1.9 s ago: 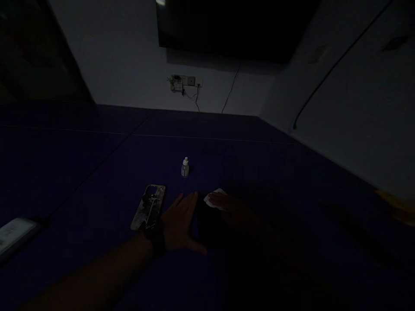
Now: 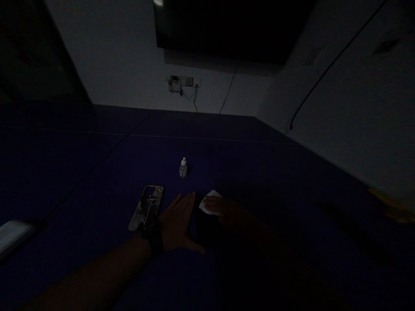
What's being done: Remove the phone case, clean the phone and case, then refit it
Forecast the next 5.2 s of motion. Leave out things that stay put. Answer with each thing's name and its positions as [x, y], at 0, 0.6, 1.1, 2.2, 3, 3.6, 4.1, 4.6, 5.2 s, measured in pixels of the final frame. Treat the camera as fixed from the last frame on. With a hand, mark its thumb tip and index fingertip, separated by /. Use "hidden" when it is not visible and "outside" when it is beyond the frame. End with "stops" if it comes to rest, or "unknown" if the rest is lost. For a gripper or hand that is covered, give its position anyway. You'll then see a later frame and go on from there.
right hand: [217, 218]/[202, 208] [218, 211]/[203, 199] [218, 216]/[202, 209] [221, 219]/[209, 205] [223, 211]/[206, 200] [220, 214]/[204, 210] [221, 208]/[207, 205] [221, 208]/[206, 200] [218, 212]/[206, 212]

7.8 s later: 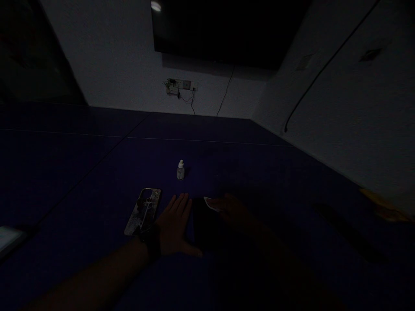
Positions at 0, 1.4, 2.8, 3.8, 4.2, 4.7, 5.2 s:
white cleaning wipe: [211, 204] [206, 208] [213, 207] [201, 209] [200, 209] [202, 213] [204, 214]
right hand: [221, 213]/[205, 206] [217, 217]/[201, 210] [222, 212]/[205, 209] [208, 213]/[195, 212] [206, 212]/[194, 210] [207, 213]/[197, 215] [206, 215]/[199, 217]

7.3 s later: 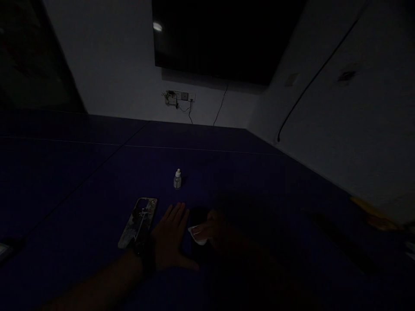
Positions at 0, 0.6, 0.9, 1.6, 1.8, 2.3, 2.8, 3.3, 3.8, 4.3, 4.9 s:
white cleaning wipe: [198, 234] [211, 222] [208, 228] [205, 233] [214, 231] [210, 222] [206, 225] [207, 237] [211, 235] [216, 231] [207, 232]
right hand: [208, 235]/[195, 238] [220, 229]/[207, 229] [218, 239]/[203, 231] [213, 242]/[200, 238] [218, 238]/[206, 234] [217, 233]/[204, 228] [214, 234]/[202, 231] [215, 239]/[204, 239] [218, 239]/[206, 237] [220, 237]/[206, 234] [216, 238]/[203, 235]

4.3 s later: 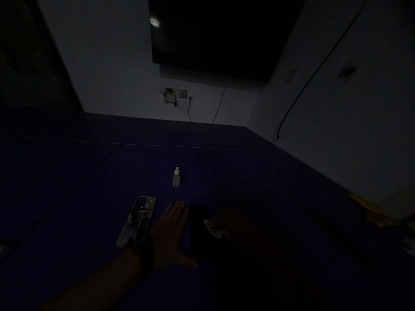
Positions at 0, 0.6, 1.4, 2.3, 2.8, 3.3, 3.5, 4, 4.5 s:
white cleaning wipe: [215, 229] [206, 230] [207, 223] [208, 233] [196, 237] [199, 227] [201, 223] [199, 226] [196, 234]
right hand: [219, 234]/[206, 232] [215, 236]/[202, 233] [219, 233]/[203, 228] [220, 235]/[204, 234] [204, 243]/[191, 245] unknown

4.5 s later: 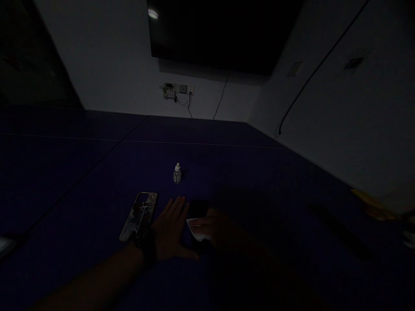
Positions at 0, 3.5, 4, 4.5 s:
white cleaning wipe: [197, 229] [218, 240] [215, 234] [208, 242]
right hand: [205, 235]/[192, 236] [226, 248]/[210, 244] [223, 245]/[207, 241] [221, 247]/[204, 243]

